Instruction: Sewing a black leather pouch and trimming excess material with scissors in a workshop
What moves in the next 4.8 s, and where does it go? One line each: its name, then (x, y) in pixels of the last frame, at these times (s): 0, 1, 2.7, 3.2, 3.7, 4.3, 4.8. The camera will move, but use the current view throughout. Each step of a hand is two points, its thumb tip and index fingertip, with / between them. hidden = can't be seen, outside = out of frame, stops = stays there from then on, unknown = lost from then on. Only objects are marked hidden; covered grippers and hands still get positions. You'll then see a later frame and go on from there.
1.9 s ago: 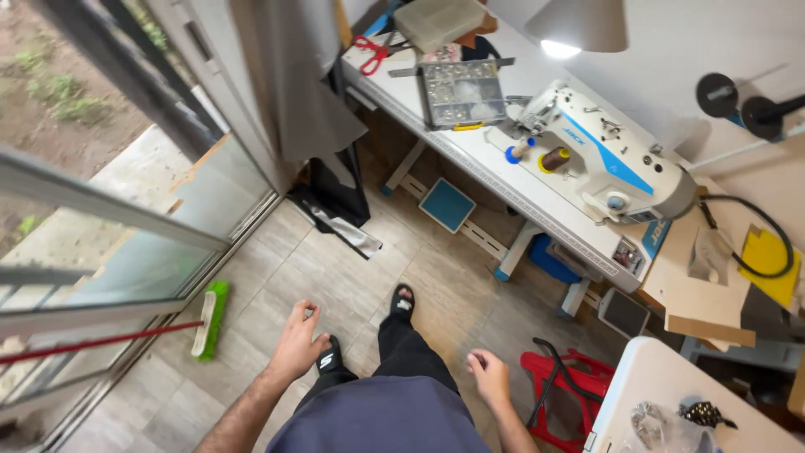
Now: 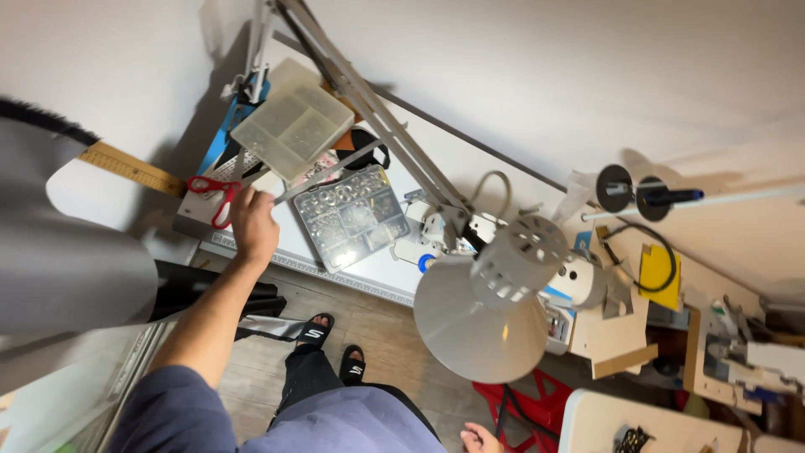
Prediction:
long steel ruler: (337, 165) (583, 427) outside outside outside outside outside
left hand: (265, 204)/(270, 203) (459, 445)/(459, 439) (451, 311)/(445, 306) unknown
right hand: (463, 431)/(465, 422) (489, 431)/(491, 449) outside outside outside outside outside

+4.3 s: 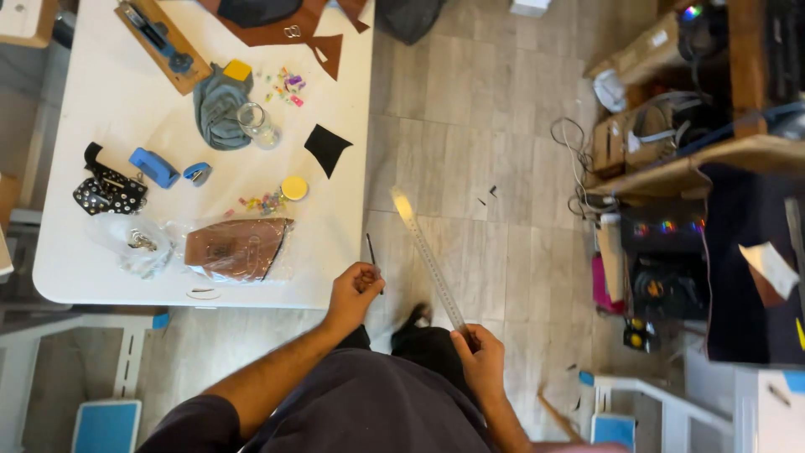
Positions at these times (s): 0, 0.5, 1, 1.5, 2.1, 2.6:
long steel ruler: (434, 271) (414, 184) (370, 171) (364, 164) stops
thin marking pen: (374, 262) (375, 225) (344, 156) (347, 144) stops
left hand: (382, 281)/(379, 275) (376, 242)/(377, 238) (340, 163)/(339, 171) (339, 145)/(334, 151) (339, 142)/(334, 148) (339, 149)/(338, 156)
right hand: (454, 333)/(457, 334) (464, 216)/(464, 218) (409, 198)/(413, 199) (404, 189)/(407, 191) stops

